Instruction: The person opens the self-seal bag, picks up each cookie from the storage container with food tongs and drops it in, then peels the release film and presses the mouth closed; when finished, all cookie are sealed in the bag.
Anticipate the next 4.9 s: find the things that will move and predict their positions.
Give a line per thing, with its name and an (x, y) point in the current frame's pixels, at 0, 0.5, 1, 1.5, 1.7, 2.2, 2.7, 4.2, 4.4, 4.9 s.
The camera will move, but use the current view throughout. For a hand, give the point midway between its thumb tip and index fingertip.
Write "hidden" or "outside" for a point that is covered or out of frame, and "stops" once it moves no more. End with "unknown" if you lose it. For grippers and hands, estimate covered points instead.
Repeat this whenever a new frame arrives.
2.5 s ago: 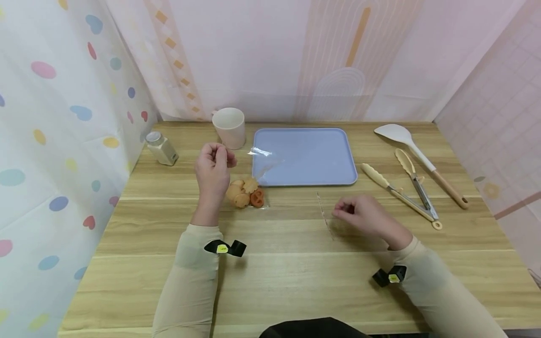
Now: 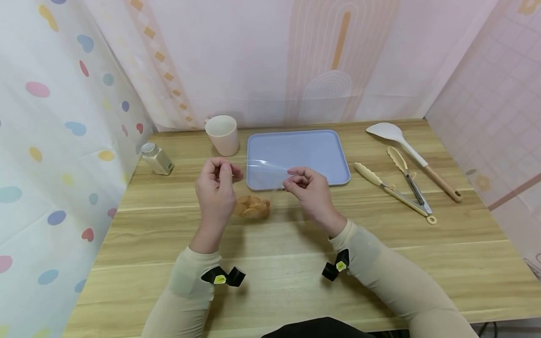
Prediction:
clear self-seal bag of cookies: (255, 193) (264, 213) (266, 215) (268, 211) (269, 210) stops
left hand: (217, 164) (220, 176) (228, 174) (231, 174) (232, 173) (232, 172) (232, 174) (229, 189) (233, 187) (231, 181)
right hand: (273, 178) (284, 198) (281, 192) (283, 177) stops

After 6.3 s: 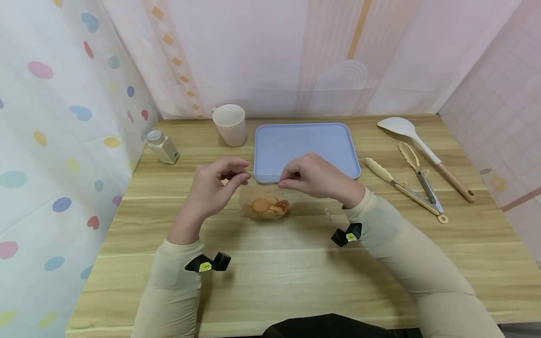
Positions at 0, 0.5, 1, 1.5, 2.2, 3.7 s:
clear self-seal bag of cookies: (269, 199) (277, 202) (277, 205) (278, 205) (272, 195) (222, 197)
left hand: (237, 171) (240, 174) (250, 177) (246, 180) (238, 167) (195, 202)
right hand: (269, 187) (286, 187) (272, 190) (278, 190) (278, 199) (241, 208)

